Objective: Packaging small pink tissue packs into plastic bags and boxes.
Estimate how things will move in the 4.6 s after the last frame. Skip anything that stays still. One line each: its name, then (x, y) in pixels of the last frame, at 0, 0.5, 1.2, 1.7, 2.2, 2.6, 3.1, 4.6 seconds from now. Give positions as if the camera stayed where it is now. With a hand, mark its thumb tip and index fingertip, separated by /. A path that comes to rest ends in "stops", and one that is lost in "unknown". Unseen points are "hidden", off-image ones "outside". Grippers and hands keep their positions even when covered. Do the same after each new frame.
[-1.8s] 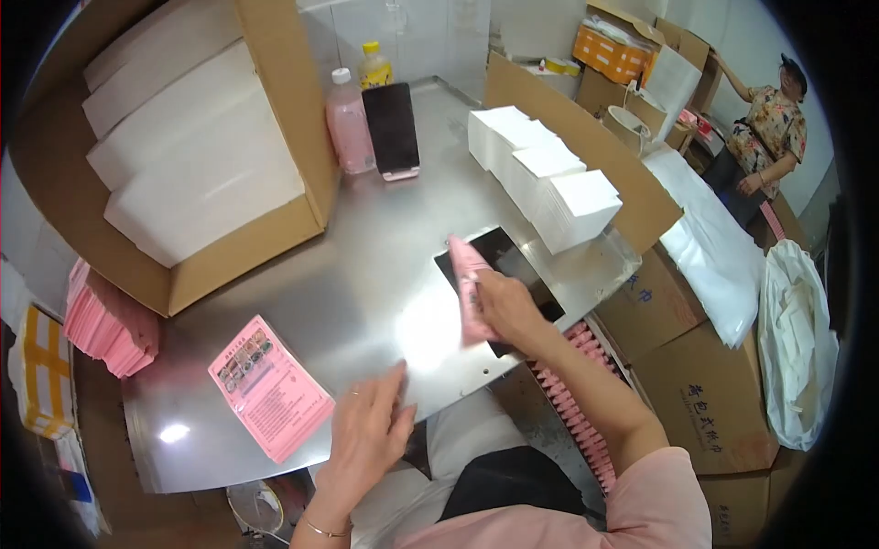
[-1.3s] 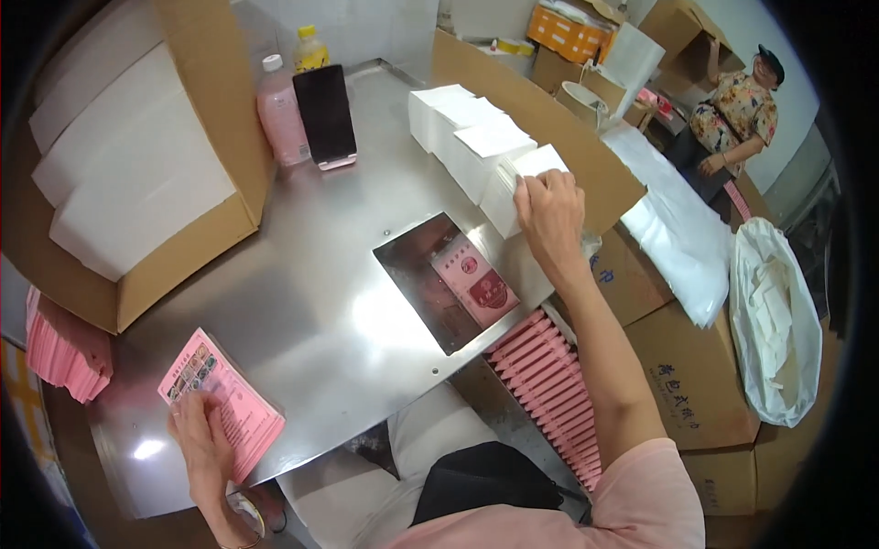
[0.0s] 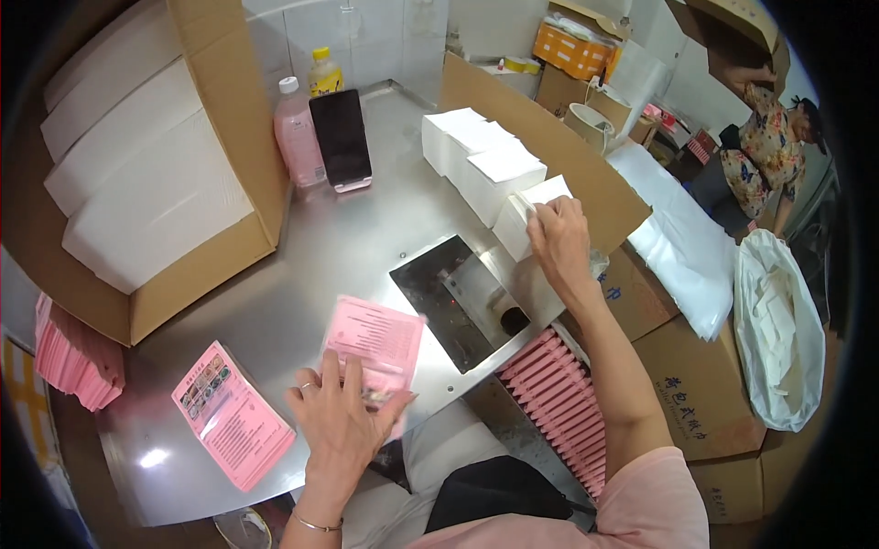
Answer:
pink printed tissue wrapper: (371, 362) (380, 359) (387, 360) (455, 317) (487, 307) hidden hidden hidden
pink printed tissue wrapper: (232, 414) (232, 414) (232, 414) (232, 414) (227, 395) (405, 361) (382, 357) (433, 316)
small bunch of white tissues: (543, 195) (543, 198) (394, 406) hidden hidden hidden hidden hidden
small bunch of white tissues: hidden hidden (544, 204) (544, 204) (537, 196) (407, 411) (377, 359) hidden
small bunch of white tissues: hidden hidden hidden hidden hidden (545, 208) (536, 203) (432, 300)
left hand: (396, 392)/(354, 370) (396, 384)/(367, 365) (383, 417)/(363, 352) (318, 447)/(318, 435) (243, 426)/(242, 418) (404, 417)/(377, 365) (408, 390)/(373, 358) (400, 423)/(376, 366)
right hand: (531, 218)/(535, 211) (536, 213)/(539, 219) (416, 445)/(391, 434) (473, 294)/(472, 289) (530, 217)/(528, 203) (428, 430)/(408, 413) (521, 228)/(527, 211) (430, 314)/(428, 304)

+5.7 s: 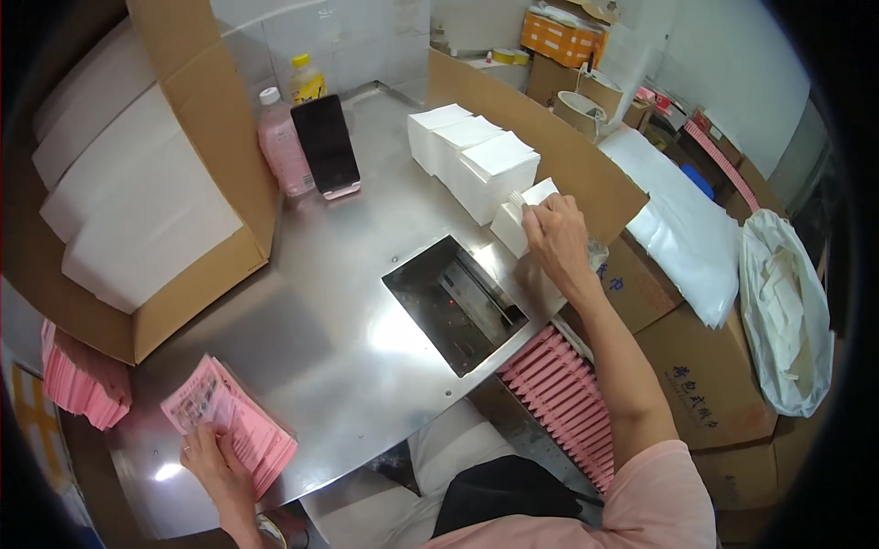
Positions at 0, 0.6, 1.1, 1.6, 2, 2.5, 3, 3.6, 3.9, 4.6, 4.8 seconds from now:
pink printed tissue wrapper: (227, 423) (393, 355) (370, 365) (393, 363) (432, 310) (484, 301) hidden hidden hidden hidden hidden
pink printed tissue wrapper: hidden (235, 427) (235, 427) (235, 427) (235, 427) (238, 424) (374, 375) (397, 349) (378, 351) (404, 364) (388, 363)
small bunch of white tissues: (533, 199) (392, 345) (366, 374) hidden hidden hidden hidden hidden hidden hidden hidden
small bunch of white tissues: hidden (541, 207) (533, 208) (401, 388) hidden hidden hidden hidden hidden hidden hidden
small bunch of white tissues: hidden hidden hidden (534, 217) (534, 217) (535, 216) (533, 207) (431, 305) (366, 363) hidden hidden
small bunch of white tissues: hidden hidden hidden hidden hidden hidden hidden (532, 219) (527, 212) (536, 214) (399, 378)
left hand: (233, 437)/(229, 433) (421, 408)/(374, 350) (393, 392)/(361, 362) (402, 410)/(381, 360) (382, 432)/(367, 378) (228, 444)/(222, 435) (385, 392)/(376, 389) (415, 393)/(381, 340) (395, 389)/(362, 360) (405, 392)/(392, 367) (396, 407)/(376, 361)
right hand: (527, 216)/(530, 215) (404, 377)/(389, 356) (518, 233)/(525, 218) (439, 406)/(418, 390) (432, 319)/(428, 304) (525, 229)/(529, 222) (534, 225)/(535, 220) (400, 375)/(385, 358) (514, 239)/(520, 222) (528, 240)/(523, 221) (437, 380)/(414, 362)

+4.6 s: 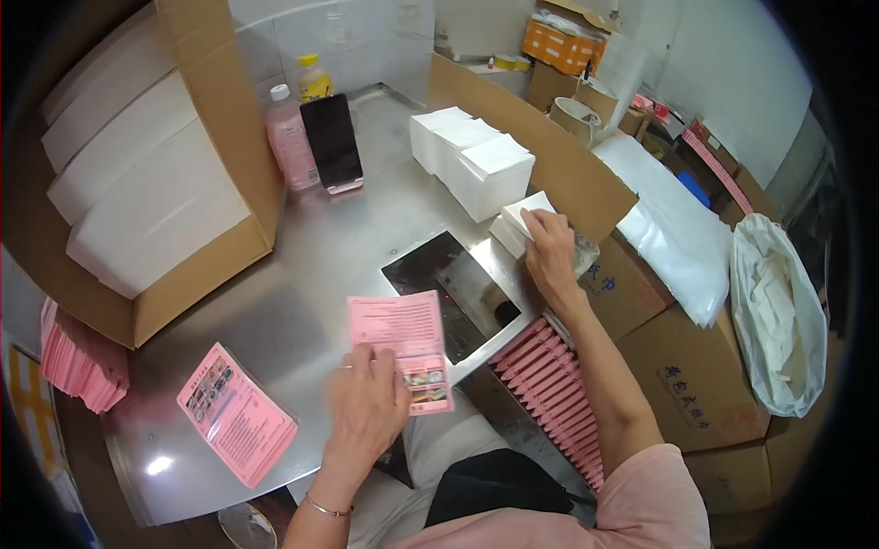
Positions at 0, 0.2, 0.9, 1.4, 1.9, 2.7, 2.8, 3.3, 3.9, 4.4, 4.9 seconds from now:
pink printed tissue wrapper: (400, 353) (384, 351) (461, 290) (461, 290) hidden hidden hidden hidden hidden hidden hidden
pink printed tissue wrapper: (236, 413) (236, 413) (236, 413) (353, 367) (397, 357) (389, 358) (379, 344) (367, 340) (403, 352) (382, 313) (462, 276)
small bunch of white tissues: (529, 213) (394, 365) hidden hidden hidden hidden hidden hidden hidden hidden hidden
small bunch of white tissues: hidden (518, 222) (518, 222) (520, 220) (523, 218) (400, 352) (395, 376) (373, 337) hidden hidden hidden
left hand: (400, 381)/(388, 356) (391, 396)/(372, 349) (253, 451)/(238, 431) (341, 392)/(335, 374) (402, 385)/(392, 379) (398, 402)/(380, 361) (392, 401)/(363, 344) (398, 382)/(372, 348) (413, 398)/(390, 369) (404, 397)/(377, 337) (234, 444)/(222, 430)
right hand: (521, 238)/(517, 219) (432, 370)/(409, 352) (484, 258)/(487, 249) (513, 238)/(517, 232) (519, 232)/(523, 221) (443, 361)/(419, 342) (420, 410)/(394, 388) (498, 247)/(502, 226) (524, 243)/(518, 222) (390, 332)/(380, 310) (503, 247)/(514, 243)

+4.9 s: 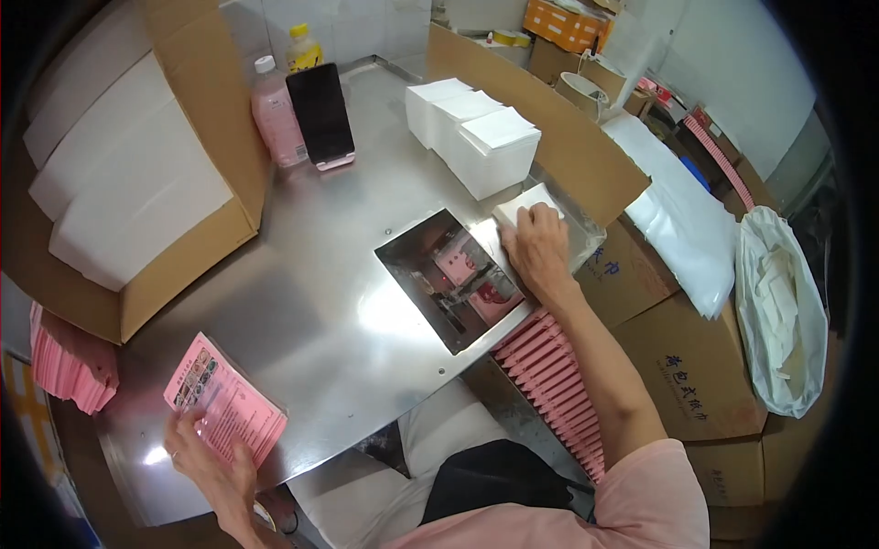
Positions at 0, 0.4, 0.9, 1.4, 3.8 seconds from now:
pink printed tissue wrapper: (224, 404) (260, 369) (388, 334) (361, 340) (482, 277)
small bunch of white tissues: (525, 207) (519, 209) (396, 324) (364, 352) hidden
left hand: (227, 440)/(214, 427) (273, 400)/(271, 394) (403, 385)/(371, 325) (397, 369)/(357, 335) (217, 423)/(190, 392)
right hand: (506, 229)/(518, 225) (517, 224)/(518, 218) (394, 363)/(377, 342) (490, 260)/(513, 238) (486, 182)/(498, 146)

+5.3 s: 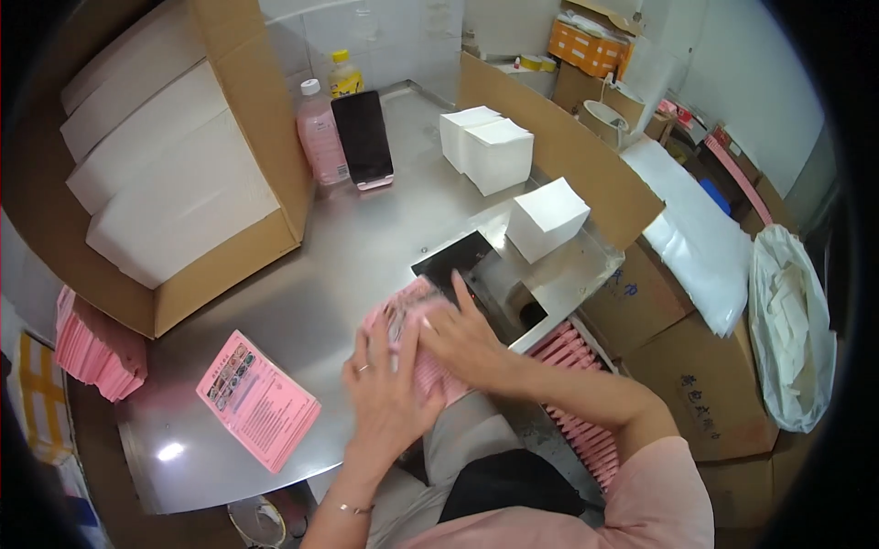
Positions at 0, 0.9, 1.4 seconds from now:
pink printed tissue wrapper: (416, 343) (426, 351) (451, 304)
small bunch of white tissues: (552, 203) (526, 222) (448, 290)
left hand: (430, 387)/(398, 332) (434, 386)/(413, 349) (395, 407)/(374, 352)
right hand: (423, 366)/(409, 340) (523, 264)/(515, 238) (447, 314)/(448, 302)

